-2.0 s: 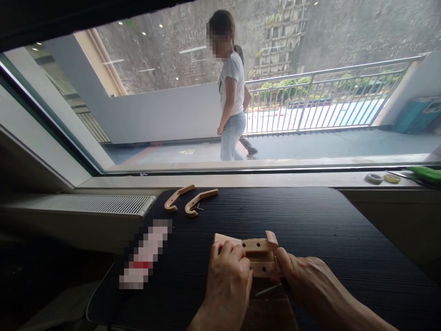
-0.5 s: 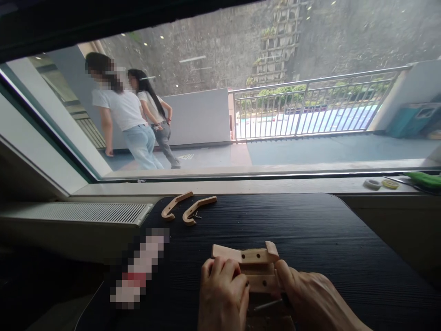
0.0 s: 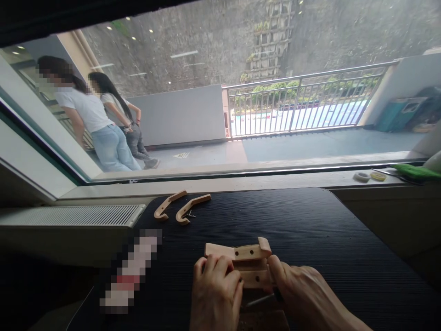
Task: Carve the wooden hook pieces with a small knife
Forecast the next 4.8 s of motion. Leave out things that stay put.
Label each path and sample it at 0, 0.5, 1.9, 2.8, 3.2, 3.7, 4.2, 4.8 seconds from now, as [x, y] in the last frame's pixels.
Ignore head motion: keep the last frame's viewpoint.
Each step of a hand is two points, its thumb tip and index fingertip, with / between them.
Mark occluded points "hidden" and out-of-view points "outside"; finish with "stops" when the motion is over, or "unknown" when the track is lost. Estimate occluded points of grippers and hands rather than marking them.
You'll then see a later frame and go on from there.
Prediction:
small knife-like metal tool with dark handle: [267, 297] [270, 299] [252, 276] hidden hidden hidden hidden hidden
wooden hook piece with two holes: [247, 279] [247, 279] [246, 284] [243, 286] [242, 287] [243, 284] stops
left hand: [237, 278]/[243, 283] [237, 274]/[243, 282] [238, 277]/[245, 281] [235, 278]/[243, 273] [239, 280]/[245, 274] [236, 283]/[242, 278] [240, 286]/[244, 279] [241, 285]/[243, 282]
right hand: [286, 285]/[266, 267] [289, 293]/[263, 252] [268, 271]/[266, 282] [240, 285]/[246, 292] [240, 283]/[238, 283] [240, 281]/[229, 276] [245, 268]/[246, 279] [248, 273]/[245, 281]

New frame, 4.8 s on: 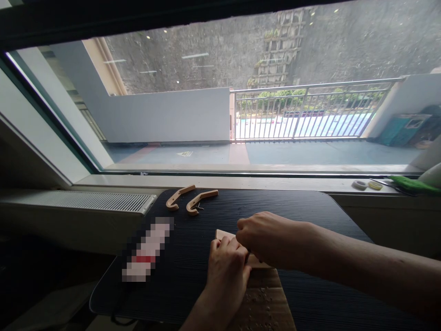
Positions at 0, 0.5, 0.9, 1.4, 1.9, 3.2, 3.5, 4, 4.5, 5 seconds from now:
left hand: [249, 262]/[250, 260] [248, 261]/[252, 256] [247, 262]/[249, 260] [247, 262]/[251, 256] [249, 261]/[251, 255] [251, 260]/[253, 255] [252, 259]/[254, 249] [250, 262]/[254, 255] stops
right hand: [260, 247]/[256, 254] [252, 250]/[253, 250] [259, 245]/[258, 252] [259, 251]/[253, 252] [255, 246]/[258, 250] [255, 255]/[256, 254] [247, 258]/[249, 242] [257, 246]/[261, 253] [260, 248]/[255, 249] [255, 254]/[252, 249]

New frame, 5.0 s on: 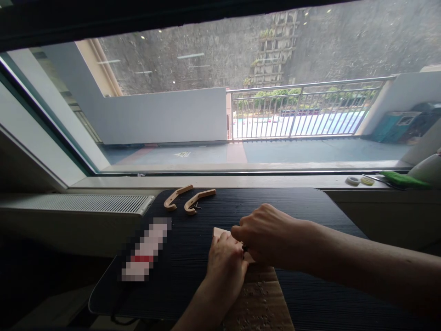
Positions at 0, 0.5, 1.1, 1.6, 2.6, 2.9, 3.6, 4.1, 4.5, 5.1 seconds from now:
left hand: [246, 257]/[248, 252] [247, 257]/[248, 252] [244, 258]/[247, 252] [245, 260]/[248, 250] [245, 257]/[248, 251] [245, 260]/[248, 250] [247, 258]/[248, 251] [248, 257]/[250, 251] [238, 262]/[242, 250] [242, 253]/[245, 255]
right hand: [250, 249]/[247, 244] [251, 244]/[252, 243] [253, 238]/[250, 240] [250, 244]/[250, 238] [246, 239]/[254, 238] [256, 238]/[250, 241] [253, 244]/[256, 242] [248, 244]/[251, 244] [250, 245]/[254, 248] [252, 242]/[255, 249]

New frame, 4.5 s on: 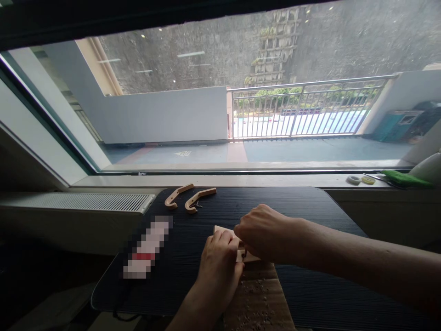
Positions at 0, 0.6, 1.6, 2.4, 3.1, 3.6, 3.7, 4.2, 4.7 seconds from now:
small knife-like metal tool with dark handle: [245, 251] hidden hidden hidden [247, 241] [245, 241] [245, 240] [245, 243] [245, 246]
left hand: [240, 261]/[244, 249] [243, 251]/[246, 253] stops
right hand: [252, 244]/[255, 246] [253, 241]/[257, 247] [252, 243]/[255, 249] [252, 240]/[254, 245] [258, 239]/[249, 239] [249, 236]/[256, 243] [249, 237]/[252, 238] [253, 236]/[254, 241] [255, 237]/[250, 239]

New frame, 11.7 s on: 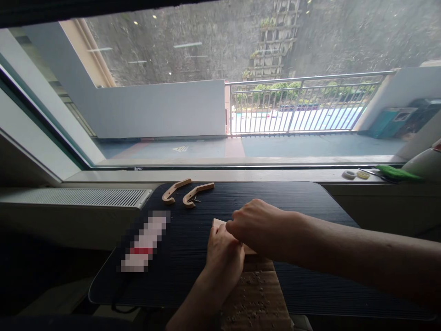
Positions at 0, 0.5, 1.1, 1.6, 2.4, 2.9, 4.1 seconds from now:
left hand: [239, 242]/[246, 238] [240, 244]/[246, 244] [240, 243]/[246, 240] [239, 243]/[244, 244] [243, 251]/[244, 245] [243, 250]/[245, 245] [237, 253]/[241, 248]
right hand: [251, 241]/[243, 238] [249, 234]/[251, 234] [250, 236]/[247, 239] [259, 237]/[247, 235] [244, 231]/[255, 230] [246, 232]/[257, 234] [246, 236]/[248, 242]

